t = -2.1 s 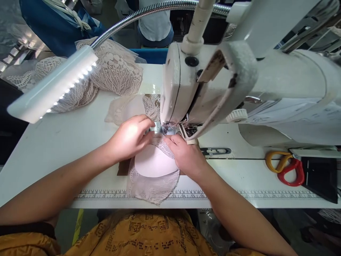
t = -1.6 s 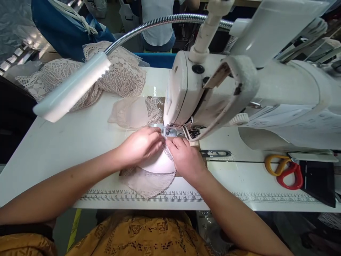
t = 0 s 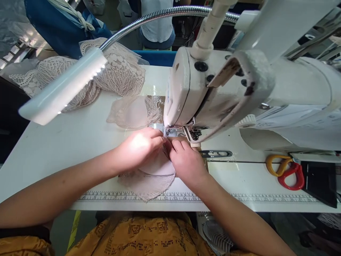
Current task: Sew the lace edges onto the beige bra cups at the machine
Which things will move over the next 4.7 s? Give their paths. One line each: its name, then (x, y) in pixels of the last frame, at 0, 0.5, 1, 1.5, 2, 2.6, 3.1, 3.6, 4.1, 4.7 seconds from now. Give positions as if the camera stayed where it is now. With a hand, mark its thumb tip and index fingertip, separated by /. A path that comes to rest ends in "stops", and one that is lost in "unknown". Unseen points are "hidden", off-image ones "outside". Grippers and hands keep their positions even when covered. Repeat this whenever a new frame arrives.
beige lace bra cup: (150, 169) (151, 170) (153, 171) (151, 168) (151, 164) (146, 156) stops
right hand: (174, 151)/(170, 147) (176, 147)/(168, 140) (178, 143)/(172, 138) (174, 146)/(168, 140) (176, 146)/(169, 138) (175, 145)/(167, 139) (175, 144)/(167, 139) (176, 142)/(170, 139) (173, 139)/(170, 140) (170, 138)/(169, 140)

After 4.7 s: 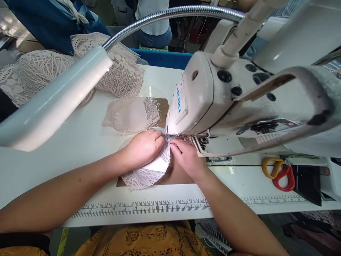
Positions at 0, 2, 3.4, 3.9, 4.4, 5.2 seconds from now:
beige lace bra cup: (146, 162) (140, 156) stops

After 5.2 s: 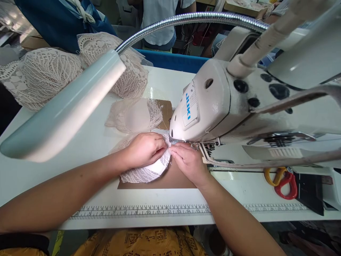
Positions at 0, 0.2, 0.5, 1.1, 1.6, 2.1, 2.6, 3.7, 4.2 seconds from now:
left hand: (166, 148)/(164, 150) (167, 149)/(165, 150) (169, 149)/(163, 151) (167, 145)/(161, 149) (168, 158)/(166, 153) (164, 157)/(158, 156) (164, 159)/(171, 155) (161, 161)/(168, 155) (162, 163)/(170, 155)

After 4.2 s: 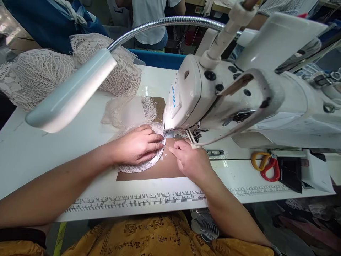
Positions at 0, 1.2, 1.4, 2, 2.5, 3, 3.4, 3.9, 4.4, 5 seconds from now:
beige lace bra cup: (140, 149) (141, 147) (141, 147) (142, 145) (141, 144) (141, 140) (140, 138) (123, 162) (125, 173) (129, 185)
small black thread snips: (213, 152) (213, 152) (213, 152) (213, 152) (213, 152) (213, 152) (213, 152) (213, 152) (201, 153) (200, 153)
left hand: (157, 154)/(165, 147) (158, 149)/(164, 138) (160, 149)/(164, 142) (158, 146)/(164, 137) (158, 146)/(164, 140) (156, 142)/(163, 134) (154, 141)/(161, 134) (140, 160)/(145, 151) (125, 153)/(116, 156) (141, 155)/(142, 155)
right hand: (177, 150)/(171, 153) (177, 145)/(168, 138) (173, 149)/(163, 143) (174, 146)/(164, 139) (172, 149)/(162, 144) (173, 147)/(164, 142) (174, 148)/(168, 141) (190, 146)/(185, 142) (209, 159)/(200, 151) (201, 160)/(195, 153)

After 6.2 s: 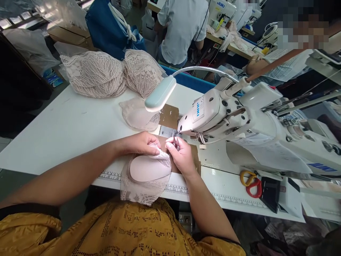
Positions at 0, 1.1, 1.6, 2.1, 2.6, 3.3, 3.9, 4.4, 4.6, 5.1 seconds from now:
beige lace bra cup: (148, 174) (147, 173) (150, 168) (150, 164) (151, 164) (147, 163) (179, 179) (177, 181) stops
beige lace bra cup: (140, 114) (140, 114) (140, 114) (140, 114) (140, 114) (146, 119) (137, 149) (135, 155) (140, 158) (141, 158)
small black thread snips: (176, 144) (165, 149) (172, 142) (171, 142) (173, 140) (144, 165) (180, 152) (164, 152) (167, 142) (171, 143)
left hand: (160, 154)/(160, 151) (160, 149)/(149, 151) (161, 139)/(159, 146) (159, 129)/(161, 135) (158, 132)/(159, 131) (154, 117)/(155, 105) (155, 132)/(151, 133) (143, 140)/(150, 136) (150, 142)/(156, 138) (158, 146)/(155, 147)
right hand: (168, 143)/(167, 145) (161, 150)/(160, 146) (173, 140)/(169, 140) (172, 141)/(168, 143) (172, 140)/(169, 141) (151, 162)/(147, 162) (173, 155)/(171, 151) (157, 151)/(160, 154) (158, 145)/(158, 143) (164, 142)/(163, 137)

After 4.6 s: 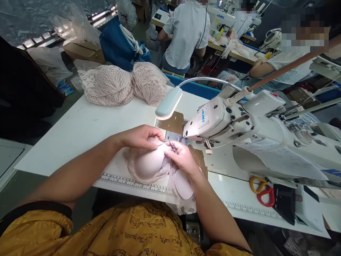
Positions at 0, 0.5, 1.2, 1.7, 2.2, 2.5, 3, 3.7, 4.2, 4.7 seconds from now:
beige lace bra cup: (184, 186) (184, 186) (184, 186) (184, 186) (186, 185) (185, 181) (186, 178) (182, 180) (185, 181) (183, 177)
beige lace bra cup: (148, 163) (148, 163) (148, 163) (146, 161) (142, 162) (141, 165) (142, 166) (139, 171) (141, 168) (140, 171)
small black thread snips: (173, 147) (178, 148) (169, 146) (174, 147) (204, 178) (207, 171) (206, 168) (178, 165) (170, 157) (194, 159)
left hand: (157, 147)/(163, 144) (165, 151)/(162, 152) (168, 151)/(166, 153) (162, 148)/(162, 148) (154, 125)/(155, 135) (151, 151)/(158, 142) (150, 154)/(157, 146) (158, 162)/(156, 158) (163, 158)/(163, 158) (151, 160)/(161, 150)
right hand: (165, 150)/(165, 148) (171, 147)/(169, 142) (168, 149)/(167, 149) (169, 149)/(168, 142) (194, 176)/(201, 182) (199, 167)/(198, 168) (198, 164)/(196, 162) (170, 165)/(170, 154) (167, 161)/(165, 154) (185, 158)/(187, 151)

